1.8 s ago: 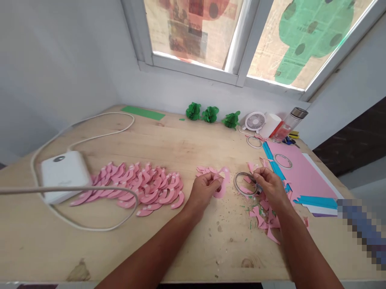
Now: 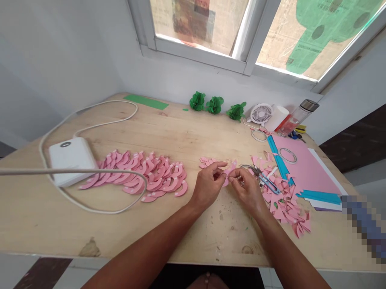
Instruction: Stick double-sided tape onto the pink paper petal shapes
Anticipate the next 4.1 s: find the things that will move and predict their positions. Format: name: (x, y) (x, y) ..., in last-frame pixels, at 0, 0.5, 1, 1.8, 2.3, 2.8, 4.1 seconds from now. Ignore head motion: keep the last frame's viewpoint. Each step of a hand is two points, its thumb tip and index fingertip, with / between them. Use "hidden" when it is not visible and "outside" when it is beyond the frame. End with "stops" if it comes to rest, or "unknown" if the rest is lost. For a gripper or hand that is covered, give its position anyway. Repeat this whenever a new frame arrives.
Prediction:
left hand: (227, 176)/(228, 165) (227, 177)/(230, 167) (228, 178)/(230, 167) (228, 176)/(226, 166) (228, 175)/(226, 165) (229, 177)/(228, 167) (231, 173)/(230, 177)

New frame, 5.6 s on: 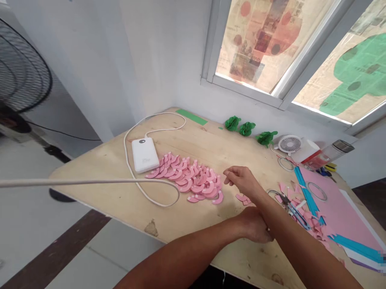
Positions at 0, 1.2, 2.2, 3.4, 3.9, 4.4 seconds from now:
curved pink paper petal: hidden (248, 184) (267, 201) (264, 213) stops
left hand: (273, 236)/(276, 235) (273, 240)/(276, 245) (269, 203)/(272, 206) (274, 209)/(270, 211) (273, 206)/(269, 208) (273, 206)/(269, 207)
right hand: (226, 173)/(224, 177) (251, 183)/(250, 180) (277, 194)/(276, 186) (291, 199)/(287, 196) (289, 200)/(282, 194) (288, 200)/(282, 196)

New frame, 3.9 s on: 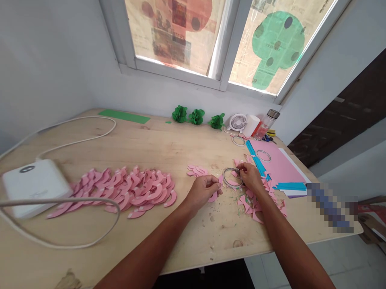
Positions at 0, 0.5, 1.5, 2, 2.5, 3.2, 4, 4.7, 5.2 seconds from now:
left hand: (223, 185)/(220, 188) (223, 185)/(220, 188) (222, 185)/(220, 188) (223, 185)/(220, 189) (223, 185)/(220, 189) (223, 186)/(220, 189) (222, 186)/(220, 189) (218, 179)/(217, 180) (221, 180)/(219, 182)
right hand: (243, 172)/(237, 169) (242, 172)/(238, 170) (242, 173)/(237, 170) (241, 172)/(238, 170) (240, 171)/(238, 171) (239, 171)/(238, 171) (242, 167)/(241, 167) (219, 172)/(219, 173) (218, 174)/(219, 176)

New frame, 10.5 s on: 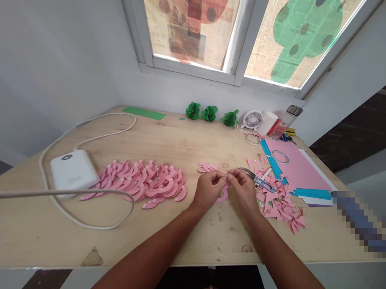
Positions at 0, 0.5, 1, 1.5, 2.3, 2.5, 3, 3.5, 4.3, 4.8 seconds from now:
curved pink paper petal: (225, 192) (226, 190) (226, 192) (231, 181) (230, 180) (231, 180) (229, 174) (227, 174) (220, 169) (217, 168)
small blue-handled snips: (261, 182) (261, 182) (261, 182) (261, 182) (261, 182) (261, 182) (261, 182) (261, 182) (255, 179) (255, 178)
left hand: (227, 179)/(227, 184) (230, 182)/(230, 186) (232, 184)/(231, 190) (231, 184)/(231, 188) (229, 183)/(230, 187) (230, 183)/(230, 187) (228, 178)/(228, 183) (228, 179)/(229, 183) (224, 172)/(225, 175) (222, 169)/(222, 171)
right hand: (230, 176)/(228, 174) (232, 174)/(231, 179) (231, 174)/(230, 179) (234, 172)/(231, 178) (233, 173)/(231, 178) (234, 172)/(230, 177) (230, 175)/(228, 177) (238, 171)/(234, 171) (256, 175)/(255, 172) (253, 180)/(254, 177)

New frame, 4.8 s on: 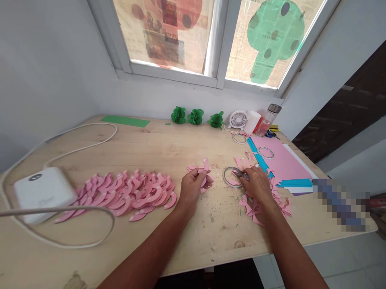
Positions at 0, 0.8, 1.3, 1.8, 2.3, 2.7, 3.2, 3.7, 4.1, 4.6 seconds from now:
curved pink paper petal: (204, 169) (198, 166) (202, 167) (208, 169) (209, 170) (210, 170) (215, 182) (229, 193) (226, 190) (223, 188)
small blue-handled snips: (243, 175) (246, 170) (247, 166) (247, 166) (242, 169) (247, 165) (241, 169) stops
left hand: (209, 171)/(210, 172) (202, 169)/(204, 169) (208, 172)/(208, 172) (212, 176)/(212, 175) (214, 177)/(214, 177) (215, 178)/(215, 177) (221, 185)/(223, 185) (223, 193)/(233, 190) (222, 191)/(230, 190) (223, 190)/(230, 189)
right hand: (242, 177)/(243, 174) (245, 171)/(245, 168) (246, 168)/(245, 165) (242, 167)/(243, 166) (241, 173)/(241, 171) (244, 170)/(241, 166) (238, 173)/(236, 170) (238, 173)/(234, 170) (239, 172)/(237, 173) (241, 172)/(239, 174)

